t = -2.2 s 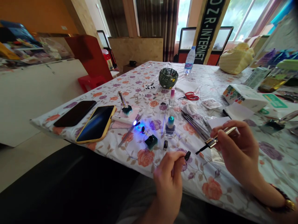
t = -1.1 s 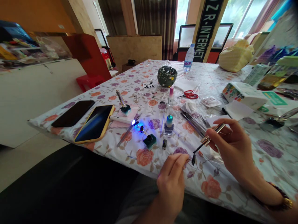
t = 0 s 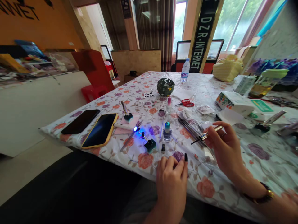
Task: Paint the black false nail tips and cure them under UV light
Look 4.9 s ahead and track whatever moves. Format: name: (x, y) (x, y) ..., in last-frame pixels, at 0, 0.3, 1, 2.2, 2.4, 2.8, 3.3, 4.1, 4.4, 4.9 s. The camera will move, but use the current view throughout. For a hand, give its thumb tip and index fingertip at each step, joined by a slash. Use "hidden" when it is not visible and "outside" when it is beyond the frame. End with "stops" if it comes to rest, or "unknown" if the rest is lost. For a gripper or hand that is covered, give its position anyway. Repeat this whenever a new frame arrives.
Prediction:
black false nail tip on a stand: (163, 148) (163, 148) (163, 148) (172, 148) stops
gold nail polish cap with brush: (208, 134) (204, 133) (201, 135) (195, 141) (194, 142) (194, 141) (195, 141) (192, 151) (191, 151) (194, 149)
left hand: (184, 164)/(186, 162) (178, 167)/(178, 160) (165, 155)/(164, 153) (173, 153)/(174, 153) (173, 153)/(174, 153) (173, 154)/(174, 153) (172, 154)/(174, 153) stops
right hand: (209, 129)/(213, 126) (208, 131)/(211, 126) (205, 134)/(209, 127) (196, 139)/(201, 136) (194, 140)/(199, 137) (195, 139)/(200, 136) (196, 140)/(201, 136) (196, 160)/(194, 155) (195, 160)/(193, 155) (198, 157)/(199, 152)

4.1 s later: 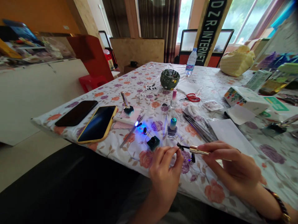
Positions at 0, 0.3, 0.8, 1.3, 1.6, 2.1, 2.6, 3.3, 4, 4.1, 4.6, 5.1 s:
black false nail tip on a stand: (180, 147) (180, 147) (180, 147) (180, 148) (179, 154) (162, 157) (162, 155) (165, 153) (170, 147) (173, 146) (179, 148) (178, 147)
gold nail polish cap with brush: (203, 152) (203, 152) (207, 151) (206, 141) (194, 132) (155, 129) (156, 126) (162, 127) (194, 132) (198, 137) (201, 141) (201, 142)
left hand: (178, 153)/(181, 151) (178, 152)/(181, 152) (178, 152)/(180, 151) (178, 153)/(180, 152) (176, 160)/(178, 158) (161, 162)/(161, 161) (161, 160)/(162, 159) (163, 159)/(165, 158) (168, 153)/(170, 151) (170, 152)/(172, 150) (175, 154)/(178, 150) (175, 155)/(177, 150)
right hand: (208, 163)/(209, 160) (206, 162)/(207, 159) (211, 160)/(215, 156) (210, 141)/(212, 138) (194, 131)/(198, 129) (153, 127)/(156, 127) (153, 122)/(159, 124) (158, 123)/(165, 125) (198, 128)/(199, 127) (203, 134)/(204, 132) (205, 139)/(206, 137) (204, 141)/(205, 137)

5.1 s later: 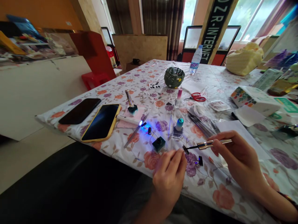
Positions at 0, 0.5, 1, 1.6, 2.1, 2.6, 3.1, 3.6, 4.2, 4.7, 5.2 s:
black false nail tip on a stand: (186, 149) (186, 150) (186, 150) (186, 150) (185, 150) (185, 150) (182, 152) (184, 150) (183, 150) (180, 151) (179, 152)
gold nail polish cap with brush: (210, 144) (209, 144) (208, 145) (212, 149) (214, 149) (213, 151) (214, 148) (215, 146) (216, 145) (217, 142) (172, 131)
left hand: (182, 157)/(185, 152) (182, 157)/(185, 152) (182, 157)/(185, 152) (182, 157)/(185, 153) (182, 157)/(185, 153) (182, 157)/(185, 153) (177, 156)/(183, 152) (181, 157)/(185, 153) (181, 155)/(184, 164) (180, 157)/(182, 163) (177, 165)/(177, 156)
right hand: (214, 144)/(214, 140) (212, 145)/(213, 141) (211, 146)/(212, 141) (215, 152)/(217, 146) (218, 151)/(221, 146) (218, 152)/(220, 147) (220, 160)/(228, 150) (221, 158)/(232, 150) (221, 152)/(228, 141) (221, 140)/(224, 137) (171, 132)/(174, 126)

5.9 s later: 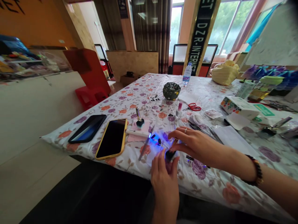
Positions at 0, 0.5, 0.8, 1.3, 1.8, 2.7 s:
gold nail polish cap with brush: (175, 144) (180, 148) (181, 149) (189, 155) (195, 156) (221, 169)
dark green square nail polish bottle: (169, 155) (173, 155) (175, 156) (178, 162) (179, 167) (217, 192)
left hand: (177, 158)/(166, 150) (178, 156)/(171, 148) (182, 158)/(175, 149) (188, 165)/(180, 153) (189, 172)/(183, 157) (221, 201)/(218, 188)
right hand: (173, 149)/(171, 144) (175, 147)/(177, 139) (185, 145)/(189, 141) (200, 153)/(196, 145) (220, 181)/(201, 152) (242, 186)/(236, 200)

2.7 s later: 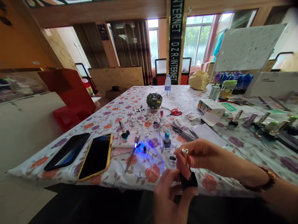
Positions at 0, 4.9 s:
right hand: (188, 166)/(190, 179) (188, 137)/(186, 138)

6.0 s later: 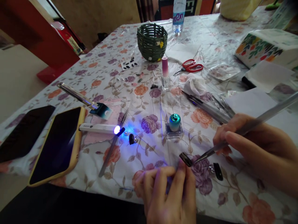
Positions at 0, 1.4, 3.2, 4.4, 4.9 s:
black false nail tip on a stand: (186, 160) (186, 160) (186, 160) (194, 158) (195, 158)
thin grey nail art brush: (244, 129) (237, 138) (237, 138) (241, 154) (240, 152)
left hand: (187, 166)/(188, 169) (186, 167)/(189, 171) (184, 169)/(186, 167) (184, 169)/(189, 160) (186, 171)/(189, 160)
right hand: (227, 142)/(223, 143) (231, 141)/(226, 142) (238, 143)/(227, 138) (251, 167)/(245, 153) (246, 161)/(237, 155)

